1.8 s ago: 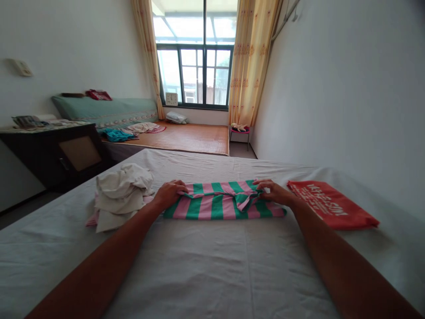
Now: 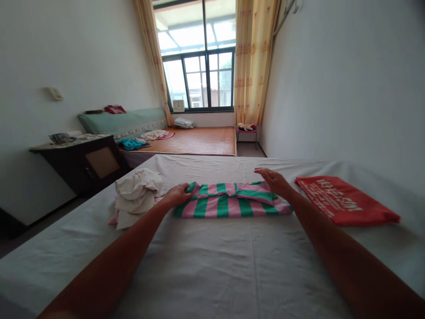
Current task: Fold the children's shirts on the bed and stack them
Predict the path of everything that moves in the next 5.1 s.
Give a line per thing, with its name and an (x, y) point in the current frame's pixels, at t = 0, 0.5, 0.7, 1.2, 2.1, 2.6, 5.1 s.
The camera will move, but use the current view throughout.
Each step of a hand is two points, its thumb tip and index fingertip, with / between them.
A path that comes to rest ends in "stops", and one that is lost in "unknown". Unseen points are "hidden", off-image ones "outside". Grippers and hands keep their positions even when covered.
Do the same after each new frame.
green and pink striped shirt: (232, 200) (261, 199) (266, 201) (258, 197) (309, 196) (342, 195) (342, 195)
white shirt with cartoon print: (137, 195) (137, 195) (137, 195) (137, 195) (137, 195) (137, 195) (226, 177)
left hand: (192, 193)/(190, 193) (259, 179)/(255, 176) (272, 178)/(266, 178) (241, 209)/(250, 202) (234, 205)/(241, 198) (180, 192)/(186, 187) (179, 145)/(176, 137)
right hand: (260, 171)/(253, 173) (284, 155)/(279, 154) (281, 158)/(277, 158) (264, 185)/(270, 182) unknown

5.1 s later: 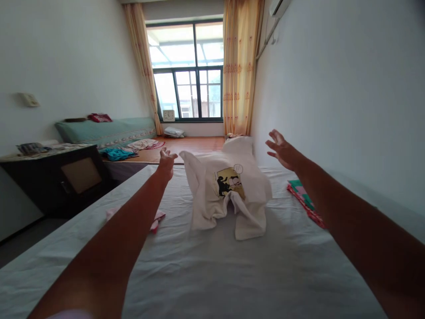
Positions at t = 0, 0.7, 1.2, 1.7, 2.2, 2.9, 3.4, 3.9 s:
white shirt with cartoon print: (226, 186) (226, 211) (223, 225) (224, 221) (228, 217) (228, 201) (226, 203) (226, 208)
left hand: (181, 156)/(177, 148) (163, 229)/(171, 229) (182, 210)/(186, 204) (181, 211)/(188, 201) (170, 266)/(182, 256) (185, 194)/(184, 198) (177, 209)/(181, 194) unknown
right hand: (267, 142)/(267, 134) (285, 232)/(274, 230) (257, 193)/(263, 197) (263, 187)/(268, 180) (296, 257)/(283, 250) (272, 196)/(267, 201) (282, 220)/(274, 211) (291, 231)/(289, 233)

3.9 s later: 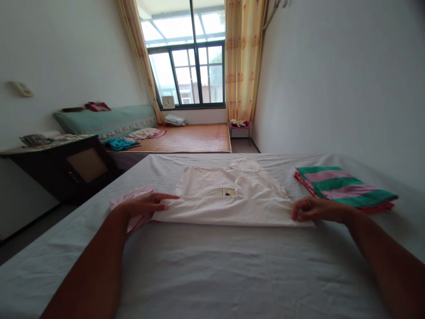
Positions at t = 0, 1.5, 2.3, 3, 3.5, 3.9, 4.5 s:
light pink shirt: (133, 204) (133, 204) (133, 204) (133, 204) (129, 212) (129, 209) (122, 206)
right hand: (299, 220)/(295, 222) (292, 218)/(292, 221) (299, 221)/(295, 221) (255, 215)/(248, 201) (259, 214)/(252, 202) (258, 212)/(251, 200) (276, 196)/(273, 189)

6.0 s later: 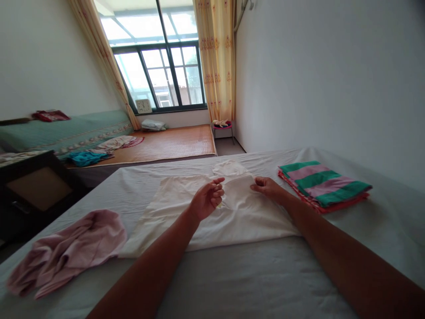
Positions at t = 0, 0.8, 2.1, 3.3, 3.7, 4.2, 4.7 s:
white shirt with cartoon print: (216, 211) (217, 214) (214, 214) (204, 210) (204, 213) (207, 208) (210, 215)
left hand: (218, 186)/(223, 180) (221, 193)/(226, 180) (223, 203)/(228, 204) (247, 223)/(250, 205) (246, 219)/(251, 204) (239, 223)/(243, 207) (175, 190)/(176, 182)
right hand: (250, 187)/(247, 186) (250, 188)/(246, 186) (268, 187)/(263, 189) (245, 194)/(244, 185) (245, 194)/(243, 186) (244, 196)/(243, 187) (230, 180)/(228, 175)

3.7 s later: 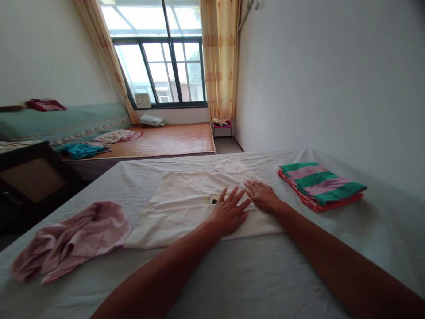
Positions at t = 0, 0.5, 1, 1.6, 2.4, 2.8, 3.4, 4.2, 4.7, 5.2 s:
white shirt with cartoon print: (206, 207) (208, 203) (209, 209) (211, 209) (214, 216) (219, 216) (222, 216) (209, 214) (206, 215) (215, 215)
left hand: (248, 214)/(253, 200) (241, 217)/(245, 203) (177, 185)/(178, 177) (170, 175)/(173, 174) (152, 210)/(161, 207) (196, 211)/(200, 199) (234, 195)/(227, 176) (246, 214)/(248, 199) (248, 219)/(253, 209) (231, 202)/(231, 192)
right hand: (246, 191)/(244, 183) (246, 193)/(244, 184) (232, 177)/(229, 172) (239, 163)/(239, 164) (258, 187)/(252, 190) (258, 199)/(250, 197) (261, 186)/(254, 180) (243, 206)/(238, 194) (262, 194)/(256, 182) (252, 200)/(248, 191)

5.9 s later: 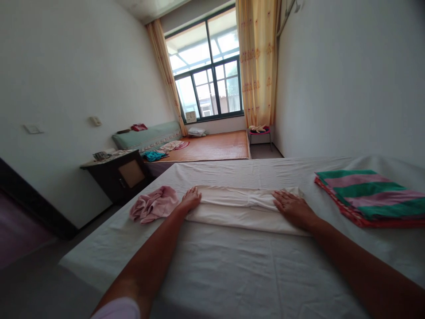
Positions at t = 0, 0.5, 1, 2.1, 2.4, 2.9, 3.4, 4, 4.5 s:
white shirt with cartoon print: (242, 209) (242, 210) (242, 208) (261, 208) (263, 209) (267, 206) (292, 212) (289, 211) (285, 211)
left hand: (201, 194)/(198, 189) (195, 199)/(192, 196) (203, 189)/(202, 184) unknown
right hand: (275, 203)/(272, 194) (276, 203)/(272, 194) (276, 203)/(273, 195) (277, 202)/(273, 195) (294, 187)/(288, 186) (307, 189)/(300, 186) (303, 181)/(297, 193) (293, 191)/(291, 181) (290, 197)/(299, 190)

